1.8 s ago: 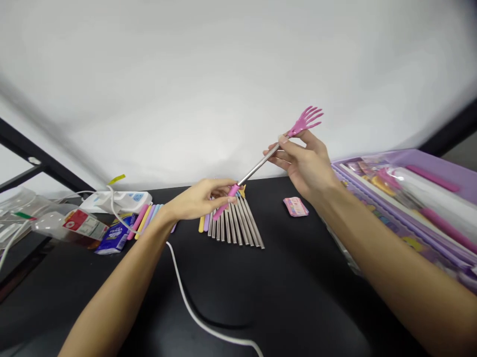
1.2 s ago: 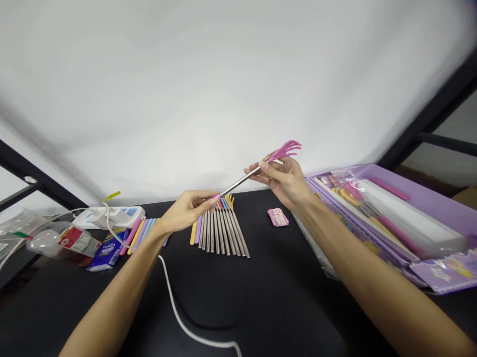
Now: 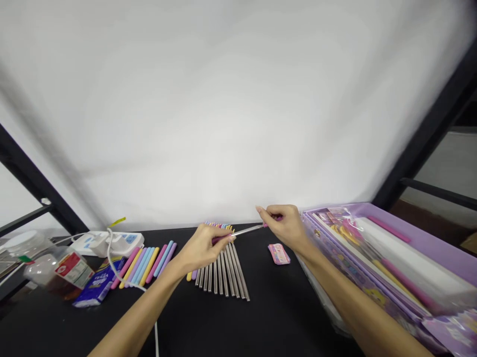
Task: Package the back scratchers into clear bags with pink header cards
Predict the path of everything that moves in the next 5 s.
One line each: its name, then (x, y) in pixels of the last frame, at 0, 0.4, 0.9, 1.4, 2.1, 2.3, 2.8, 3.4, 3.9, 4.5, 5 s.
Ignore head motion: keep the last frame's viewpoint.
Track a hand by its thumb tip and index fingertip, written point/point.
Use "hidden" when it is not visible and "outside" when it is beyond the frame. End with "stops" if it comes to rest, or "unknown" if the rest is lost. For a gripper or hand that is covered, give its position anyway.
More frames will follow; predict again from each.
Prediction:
pink telescopic back scratcher: (246, 230) (237, 229) (241, 227) (270, 219) (256, 231) (257, 231) (263, 230) (254, 232) (254, 233) (253, 233) (257, 231)
left hand: (234, 235)/(232, 248) (225, 235)/(227, 233) (226, 234)/(226, 229) (240, 235)/(244, 234) (230, 227)/(224, 243) (230, 228)/(224, 244) (231, 232)/(226, 245) (230, 234)/(229, 240) (231, 235)/(229, 241) (230, 235)/(229, 240) (239, 239)/(244, 239)
right hand: (257, 208)/(271, 228) (256, 231)/(264, 237) (255, 228)/(258, 229) (268, 175)/(286, 201) (240, 195)/(263, 214) (240, 196)/(262, 215) (250, 193)/(271, 212) (239, 199)/(260, 219) (236, 202)/(257, 221) (237, 204)/(256, 221) (252, 195)/(267, 217)

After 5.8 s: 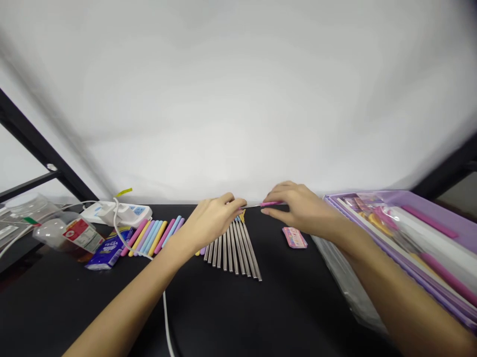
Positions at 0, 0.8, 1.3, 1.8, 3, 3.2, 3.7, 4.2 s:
pink telescopic back scratcher: (252, 206) (248, 204) (233, 202) (222, 200) (253, 201) (256, 209) (265, 213) (253, 203)
left hand: (243, 212)/(246, 207) (225, 207)/(222, 208) (243, 211)/(231, 203) (226, 199)/(220, 199) (213, 196)/(214, 200) (227, 206)/(234, 209) (226, 208)/(225, 212) (226, 201)/(222, 203)
right hand: (261, 212)/(262, 210) (279, 207)/(294, 219) (288, 205)/(322, 220) (297, 210)/(320, 223) (303, 207)/(308, 212) (291, 208)/(290, 212) (276, 211)/(281, 216) (285, 206)/(309, 216)

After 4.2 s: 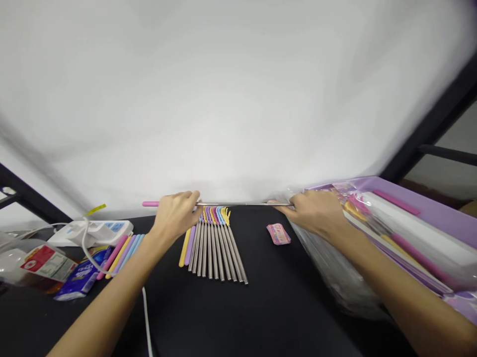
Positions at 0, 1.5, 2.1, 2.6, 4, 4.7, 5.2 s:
pink telescopic back scratcher: (235, 204) (232, 207) (250, 216) (228, 203) (236, 197) (254, 208) (254, 212)
left hand: (208, 205)/(204, 208) (215, 206)/(217, 210) (204, 215)/(211, 218) (199, 202)/(200, 206) (201, 201)/(204, 198) (235, 215)/(231, 214) (252, 217)/(247, 222)
right hand: (266, 204)/(291, 211) (268, 202)/(276, 207) (257, 208)/(272, 216) (269, 202)/(292, 210) (283, 200)/(292, 207) (262, 208)/(268, 213) (268, 213)/(264, 217)

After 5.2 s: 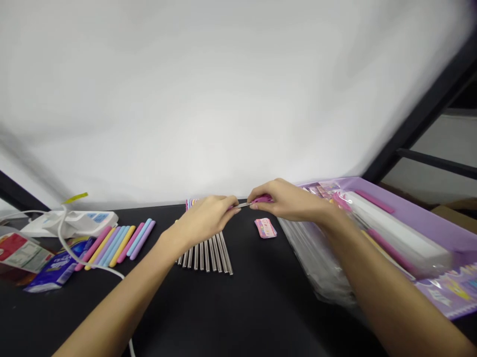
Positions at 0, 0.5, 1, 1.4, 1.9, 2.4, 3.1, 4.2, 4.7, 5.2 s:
pink telescopic back scratcher: (241, 205) (245, 214) (242, 211) (224, 209) (225, 196) (219, 190) (218, 197) (211, 205) (227, 196) (236, 192)
clear plastic bag: hidden (309, 244) (311, 238) (262, 202) (250, 191) (244, 187) (255, 187) (256, 187) (244, 189) (252, 184)
left hand: (239, 210)/(235, 215) (241, 218)/(238, 219) (238, 216)/(234, 220) (223, 211)/(217, 216) (234, 215)/(235, 201) (234, 208)/(232, 205) (225, 206)/(219, 216) (213, 204)/(214, 209) (221, 199)/(224, 193) (226, 207)/(224, 208)
right hand: (255, 206)/(251, 210) (303, 218)/(306, 218) (290, 195)/(296, 200) (261, 195)/(260, 178) (256, 177)/(267, 175) (258, 173)/(260, 173) (248, 181)/(248, 188) (249, 178)/(247, 192) (237, 189)/(234, 197) (242, 185)/(239, 195)

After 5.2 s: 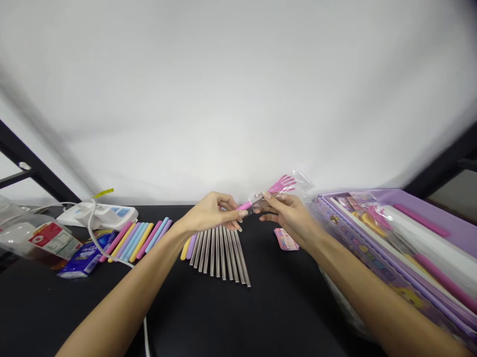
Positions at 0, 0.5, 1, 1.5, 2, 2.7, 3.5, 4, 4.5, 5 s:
pink telescopic back scratcher: (258, 198) (266, 195) (279, 196) (281, 195) (287, 188) (268, 197) (259, 261) (266, 290) (264, 294) (258, 305)
clear plastic bag: (277, 191) (310, 178) (287, 193) (289, 191) (285, 194) (268, 201) (262, 271) (266, 287) (264, 289) (258, 295)
pink header card: (286, 239) (286, 239) (286, 239) (286, 239) (286, 239) (286, 239) (286, 239) (285, 239) (283, 225) (266, 206)
left hand: (248, 214)/(244, 214) (247, 210)/(242, 212) (248, 212)/(246, 206) (252, 224)/(254, 213) (248, 237)/(260, 208) (259, 235)/(246, 232) (251, 211)/(242, 185) (263, 236)/(258, 204) (265, 240)/(259, 206) (268, 251)/(264, 197)
right hand: (266, 192)/(260, 202) (263, 194)/(260, 204) (264, 198)/(261, 195) (264, 203)/(264, 199) (269, 199)/(265, 191) (263, 195)/(263, 200) (266, 233)/(272, 234) (298, 255)/(287, 232) (291, 236)/(284, 220) (268, 205)/(261, 206)

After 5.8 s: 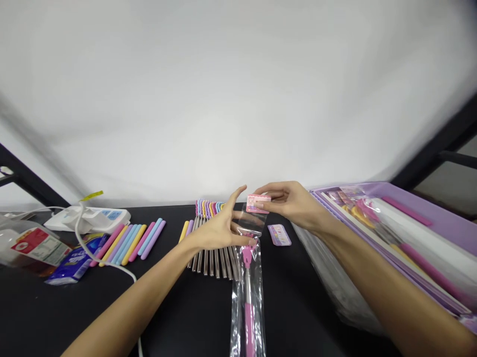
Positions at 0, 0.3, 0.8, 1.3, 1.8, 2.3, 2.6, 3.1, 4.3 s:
pink telescopic back scratcher: (248, 300) (247, 297) (245, 298) (246, 295) (247, 292) (247, 290) (242, 286) (256, 235) (409, 246)
clear plastic bag: (248, 294) (247, 289) (244, 290) (245, 289) (246, 289) (247, 287) (241, 285) (259, 241) (409, 246)
pink header card: (258, 203) (256, 202) (254, 208) (254, 211) (252, 214) (248, 213) (242, 210) (213, 184) (354, 189)
left hand: (257, 244)/(247, 189) (258, 243)/(255, 204) (260, 240)/(262, 220) (260, 237)/(262, 223) (259, 232)/(259, 222) (258, 230)/(260, 223) (254, 225)/(259, 219) (236, 192)/(230, 189) (335, 215)/(337, 217)
right hand: (255, 204)/(249, 197) (253, 202)/(258, 197) (252, 211)/(255, 200) (254, 209)/(252, 208) (256, 210)/(255, 206) (254, 211)/(254, 197) (250, 213)/(255, 200) (241, 223)/(256, 217) (368, 212)/(367, 216)

